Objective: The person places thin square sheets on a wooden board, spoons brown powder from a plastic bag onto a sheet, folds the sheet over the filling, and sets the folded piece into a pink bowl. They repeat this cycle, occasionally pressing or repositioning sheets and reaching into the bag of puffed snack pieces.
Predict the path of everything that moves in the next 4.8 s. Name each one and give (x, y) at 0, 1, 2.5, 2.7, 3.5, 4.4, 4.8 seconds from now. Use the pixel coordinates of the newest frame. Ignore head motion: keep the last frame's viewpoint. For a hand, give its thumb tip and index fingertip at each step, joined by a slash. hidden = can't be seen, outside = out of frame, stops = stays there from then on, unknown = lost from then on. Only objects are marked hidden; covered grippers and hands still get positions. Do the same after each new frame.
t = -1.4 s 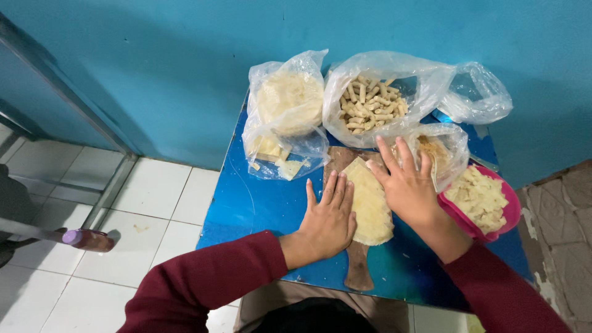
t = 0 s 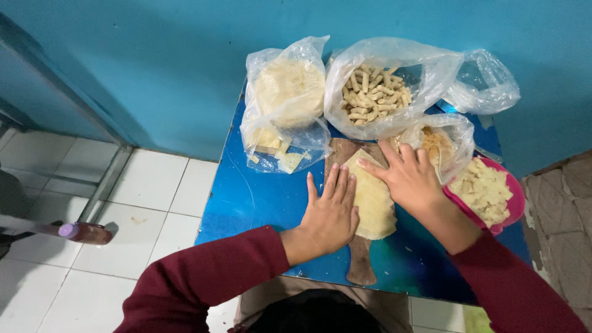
left hand: (356, 211)/(350, 177) (353, 200)/(347, 168) (348, 203)/(342, 170) stops
right hand: (394, 171)/(360, 162) (384, 164)/(355, 150) (388, 172)/(362, 152) (380, 184)/(354, 164) (388, 183)/(352, 174) (378, 201)/(351, 183) (382, 198)/(358, 180)

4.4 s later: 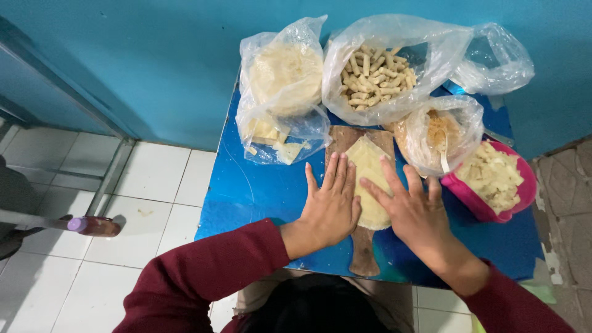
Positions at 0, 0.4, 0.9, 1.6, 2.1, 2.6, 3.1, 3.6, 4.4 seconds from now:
left hand: (358, 201)/(349, 165) (356, 199)/(348, 164) (356, 197)/(348, 161) (342, 273)/(372, 251) (367, 220)/(383, 171) (357, 194)/(355, 156) (358, 198)/(355, 159) stops
right hand: (393, 194)/(363, 177) (397, 190)/(370, 172) (403, 189)/(381, 173) (483, 204)/(486, 196) (446, 210)/(438, 193) (416, 203)/(384, 189) (410, 179)/(372, 165) (403, 182)/(365, 166) (405, 148)/(387, 127)

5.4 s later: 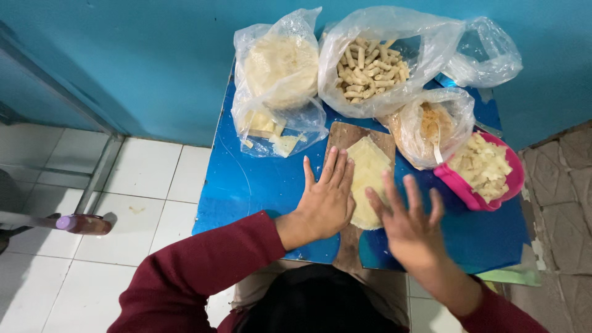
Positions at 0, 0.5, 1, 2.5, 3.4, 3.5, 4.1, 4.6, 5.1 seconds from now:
small white plastic spoon: (437, 146) (437, 146) (437, 146) (446, 130) (444, 121) (445, 122) (400, 192) (391, 199) (391, 199)
left hand: (350, 198)/(347, 162) (352, 199)/(348, 161) (349, 195)/(348, 165) (330, 276)/(371, 195) (341, 252)/(371, 175) (344, 243)/(370, 169) (348, 192)/(337, 186) (345, 203)/(339, 197) (344, 204)/(338, 200)
right hand: (394, 211)/(372, 188) (395, 227)/(386, 204) (344, 231)/(349, 198) (445, 134)/(449, 129) (463, 113)/(458, 109) (473, 115)/(465, 111) (432, 192)/(422, 189) (420, 204)/(415, 200) (421, 202)/(414, 197)

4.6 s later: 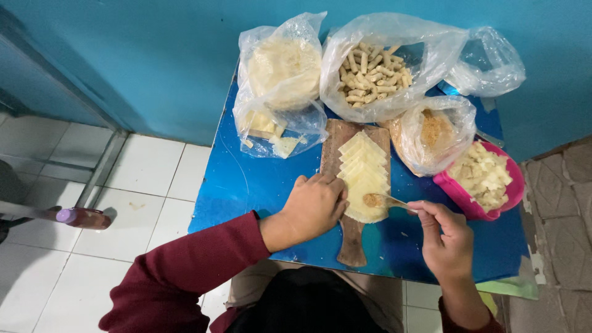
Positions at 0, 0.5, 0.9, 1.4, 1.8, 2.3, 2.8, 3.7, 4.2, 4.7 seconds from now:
small white plastic spoon: (390, 202) (391, 201) (453, 151) (450, 146) stops
left hand: (344, 203)/(339, 197) (344, 204)/(337, 200) (347, 204)/(341, 199) (355, 209)/(351, 205) (364, 206)/(367, 190) (361, 211)/(371, 195) (364, 213)/(362, 207) (359, 208)/(359, 200) (361, 192)/(361, 190) (353, 199)/(358, 193)
right hand: (420, 207)/(415, 203) (421, 206)/(415, 201) (485, 162)/(477, 155) (396, 211)/(405, 206) (382, 216)/(395, 208) (381, 214)/(389, 201) (372, 223)/(374, 207) (368, 213)/(370, 199) (372, 196)/(376, 193) (373, 196)/(374, 194)

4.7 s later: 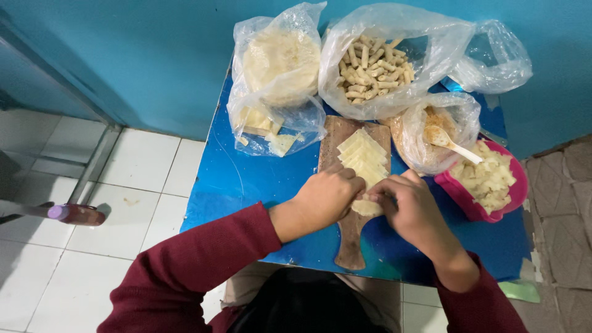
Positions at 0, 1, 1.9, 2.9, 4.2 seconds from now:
small white plastic spoon: (452, 145) (452, 145) (452, 145) (448, 137) (380, 195)
thin pale wrapper sheet: (364, 196) (365, 179) hidden hidden hidden
left hand: (350, 199)/(356, 193) (355, 193)/(354, 178) (354, 192)/(346, 185) (346, 196)/(337, 189) (347, 195)/(347, 186)
right hand: (371, 196)/(371, 194) (370, 188)/(368, 178) (462, 114)/(483, 98) (473, 130)/(464, 128) (412, 211)/(405, 202)

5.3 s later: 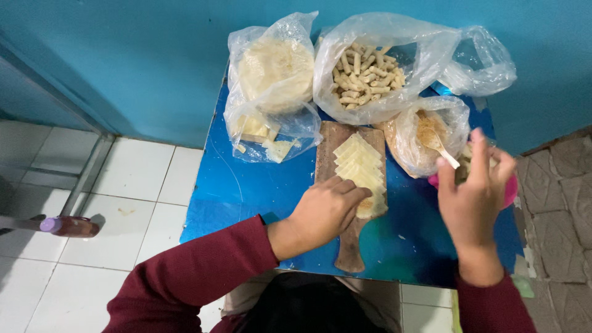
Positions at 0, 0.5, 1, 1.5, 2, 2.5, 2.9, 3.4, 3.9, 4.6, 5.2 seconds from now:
thin pale wrapper sheet: (370, 203) (370, 204) (370, 204) (367, 208) (361, 207) (361, 203) (358, 203) (358, 202) (357, 201) (358, 196) (358, 191)
left hand: (353, 211)/(368, 196) (361, 206)/(375, 188) (359, 204)/(376, 180) (358, 209)/(362, 202) (358, 226)/(359, 203) (353, 205)/(348, 201) (352, 211)/(354, 197) (348, 200)/(349, 195) (350, 206)/(352, 198) (353, 199)/(348, 193) (355, 198)/(351, 185)
right hand: (444, 165)/(464, 146) (382, 209)/(389, 207) (382, 208)/(391, 204) (374, 210)/(381, 197) (372, 210)/(370, 206) (365, 206)/(372, 203) (365, 213)/(365, 204) (361, 207)/(365, 201) (363, 207)/(363, 199) (366, 198)/(363, 193) (363, 193)/(363, 185)

